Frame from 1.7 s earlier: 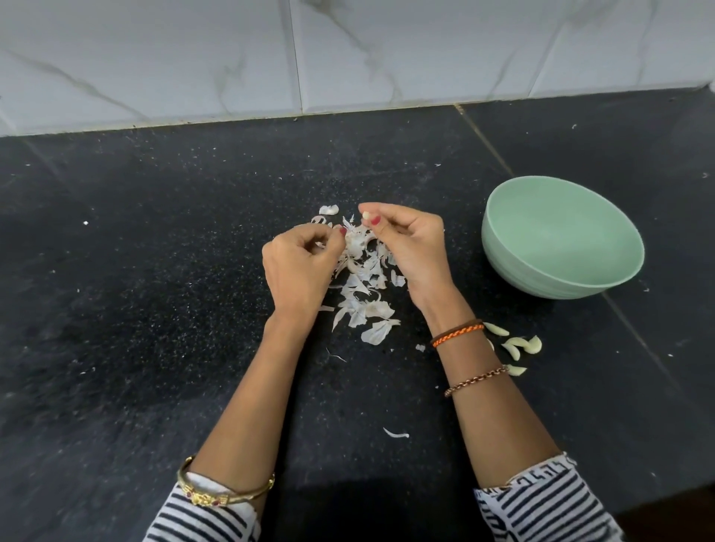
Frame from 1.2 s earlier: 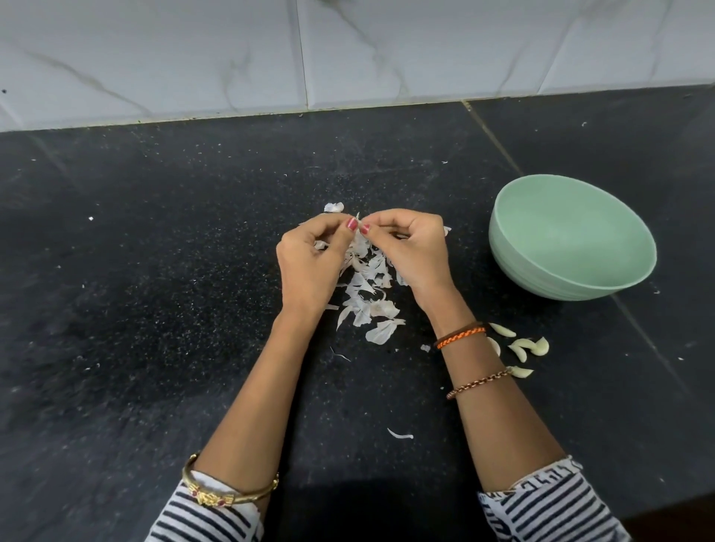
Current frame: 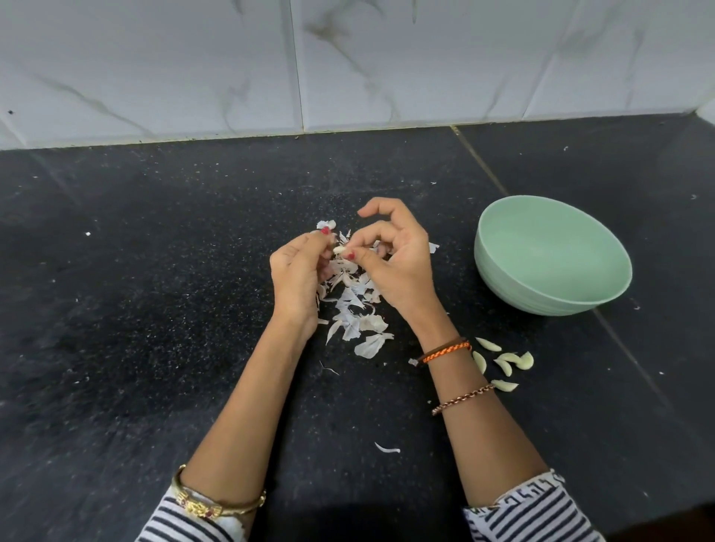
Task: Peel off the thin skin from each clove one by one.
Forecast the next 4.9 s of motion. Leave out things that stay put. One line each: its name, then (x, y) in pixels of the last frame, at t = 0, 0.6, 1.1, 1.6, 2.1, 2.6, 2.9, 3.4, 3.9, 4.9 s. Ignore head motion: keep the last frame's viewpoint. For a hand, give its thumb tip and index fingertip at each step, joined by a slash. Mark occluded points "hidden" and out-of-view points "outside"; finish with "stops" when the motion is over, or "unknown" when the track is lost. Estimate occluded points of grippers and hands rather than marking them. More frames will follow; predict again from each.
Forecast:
small slender garlic clove: (340, 249) hidden hidden hidden (494, 345) (490, 352) stops
garlic clove with a thin pointed tip: hidden hidden hidden hidden hidden hidden hidden (326, 252) (359, 230) (358, 242)
left hand: (328, 232)/(334, 250) (320, 243)/(323, 231) (317, 245)/(326, 231) (303, 294)/(329, 265) (305, 291)/(326, 268) (269, 292)/(286, 252) (270, 277)/(287, 249) (288, 234)/(297, 219) (346, 232)/(355, 225) (346, 236)/(354, 234)
right hand: (342, 248)/(357, 216) (363, 227)/(368, 233) (383, 239)/(368, 238) (412, 265)/(402, 255) (499, 355)/(490, 333) (426, 313)/(418, 296) (329, 281)/(324, 284) (322, 256)/(320, 249) (364, 221)/(359, 215) (362, 231)/(357, 236)

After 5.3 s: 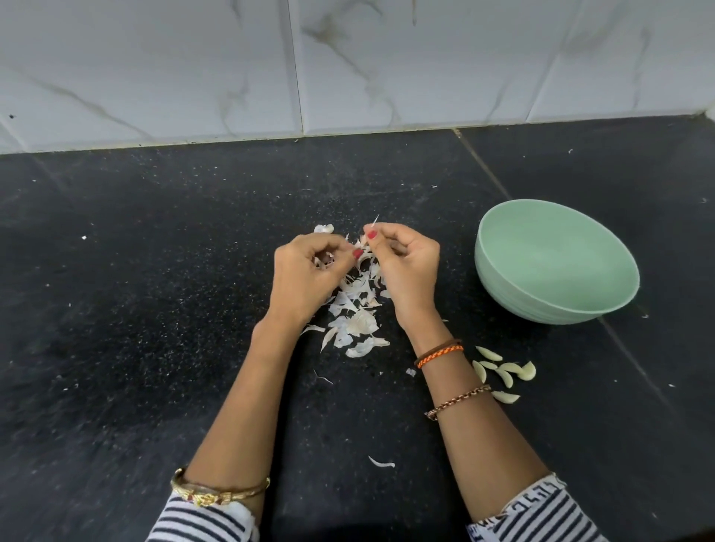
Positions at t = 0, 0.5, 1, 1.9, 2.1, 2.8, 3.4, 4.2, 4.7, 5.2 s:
garlic clove with a thin pointed tip: (366, 238) (358, 247) (366, 235) (351, 241) (351, 243) (355, 235) (356, 244) stops
left hand: (356, 244)/(354, 256) (353, 248)/(359, 248) (357, 240)/(341, 264) (348, 245)/(354, 242) (344, 251)/(349, 255) (341, 232)/(343, 243) (341, 242)/(347, 241) (344, 248)/(350, 246) (346, 248)/(350, 248) (317, 235)/(325, 234)
right hand: (368, 231)/(363, 226) (362, 238)/(355, 235) (369, 230)/(365, 226) (363, 238)/(354, 232) (358, 240)/(350, 238) (366, 235)/(357, 226) (362, 235)/(355, 235) (355, 235)/(352, 243) (360, 231)/(353, 248) (356, 238)/(347, 253)

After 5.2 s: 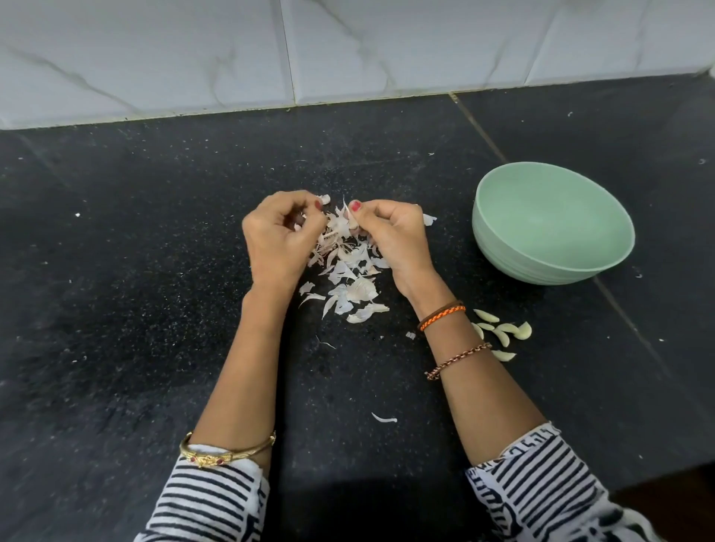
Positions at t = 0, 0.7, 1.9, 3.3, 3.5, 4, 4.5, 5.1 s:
garlic clove with a thin pointed tip: (350, 215) (359, 213) (359, 210) (350, 215) (364, 205) (360, 210) (356, 216) (360, 200)
left hand: (315, 204)/(322, 202) (350, 215)/(332, 213) (348, 211)/(314, 186) (338, 207)/(344, 215) (309, 201)/(315, 219) (352, 213)/(359, 204) (350, 222)/(358, 215) (343, 206)/(330, 244)
right hand: (353, 206)/(345, 221) (363, 201)/(356, 208) (366, 196)/(359, 200) (353, 207)/(345, 207) (367, 199)/(358, 206) (368, 198)/(360, 200) (360, 201)/(356, 204) (367, 192)/(361, 189)

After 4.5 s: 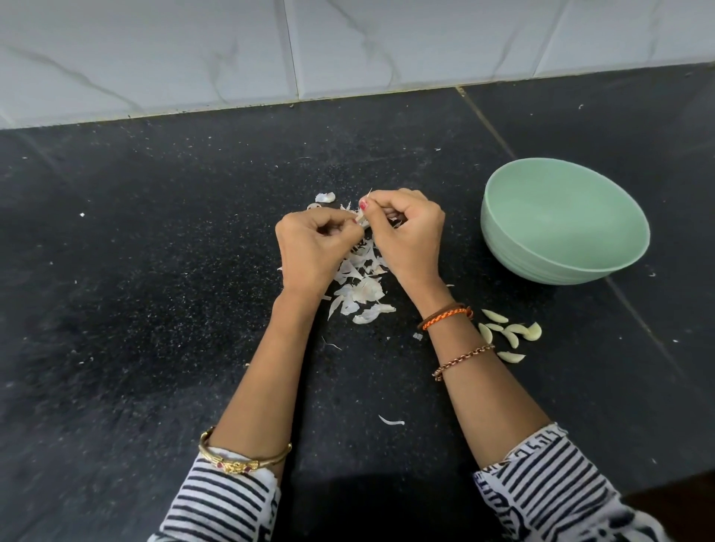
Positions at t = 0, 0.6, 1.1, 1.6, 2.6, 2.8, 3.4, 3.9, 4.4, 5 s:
garlic clove with a thin pointed tip: (362, 215) (366, 199) (354, 205) (353, 207) (345, 205) (345, 206) (356, 215) (343, 204) (347, 208) (353, 214)
left hand: (356, 221)/(363, 213) (348, 205)/(335, 244) (352, 206)/(347, 188) (352, 207)/(357, 192) (342, 203)/(346, 195) (342, 204)/(346, 199) (351, 211)/(356, 208) (337, 200)/(341, 201) (343, 204)/(348, 206) (348, 207)/(352, 209)
right hand: (366, 199)/(362, 202) (373, 190)/(367, 187) (363, 200)/(359, 186) (365, 203)/(357, 203) (356, 210)/(349, 200) (355, 211)/(352, 200) (362, 203)/(353, 208) (353, 198)/(352, 191) (346, 202)/(350, 204) (354, 202)/(348, 206)

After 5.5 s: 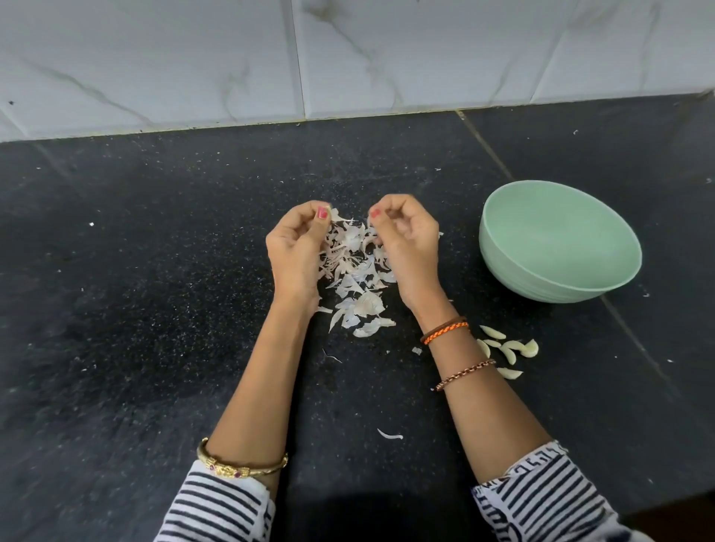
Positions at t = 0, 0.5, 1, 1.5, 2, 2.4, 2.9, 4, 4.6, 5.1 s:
garlic clove with a thin pointed tip: (333, 213) (336, 216) (353, 218) (364, 222) (350, 216) (345, 217) (352, 223) (346, 219) (353, 216) (356, 217)
left hand: (325, 209)/(331, 207) (328, 212)/(337, 199) (347, 217)/(347, 205) (356, 219)/(356, 199) (345, 213)/(339, 192) (336, 213)/(323, 180) (347, 220)/(332, 212) (333, 207)/(328, 202) (346, 215)/(350, 209) (348, 216)/(350, 206)
right hand: (372, 212)/(372, 210) (346, 224)/(342, 219) (358, 215)/(351, 229) (365, 220)/(360, 230) (373, 212)/(366, 216) (357, 215)/(355, 195) (366, 213)/(363, 235) (357, 210)/(354, 226) (360, 221)/(355, 213) (362, 215)/(356, 210)

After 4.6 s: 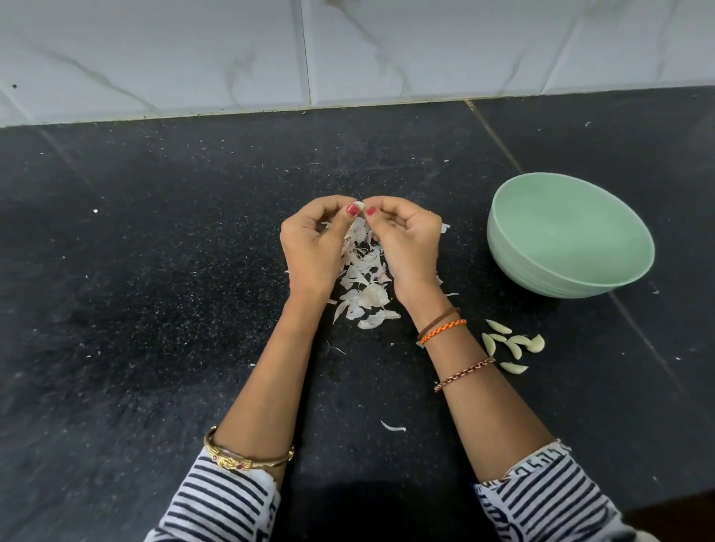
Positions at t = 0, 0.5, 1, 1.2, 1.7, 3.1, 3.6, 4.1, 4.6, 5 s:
garlic clove with a thin pointed tip: (360, 207) (362, 208) (370, 212) (369, 211) (355, 210) (367, 210) (363, 219) (367, 215) stops
left hand: (352, 205)/(356, 199) (354, 207)/(357, 197) (367, 211)/(370, 199) (357, 208)/(365, 199) (341, 199)/(350, 211) (357, 213)/(363, 203) (357, 218)/(361, 223) (360, 212)/(365, 214) (340, 199)/(334, 246) (364, 214)/(364, 199)
right hand: (367, 212)/(361, 204) (368, 206)/(363, 201) (370, 209)/(372, 209) (373, 206)/(368, 207) (386, 211)/(376, 179) (368, 214)/(371, 187) (367, 220)/(363, 206) (368, 212)/(363, 203) (374, 209)/(371, 198) (370, 211)/(368, 204)

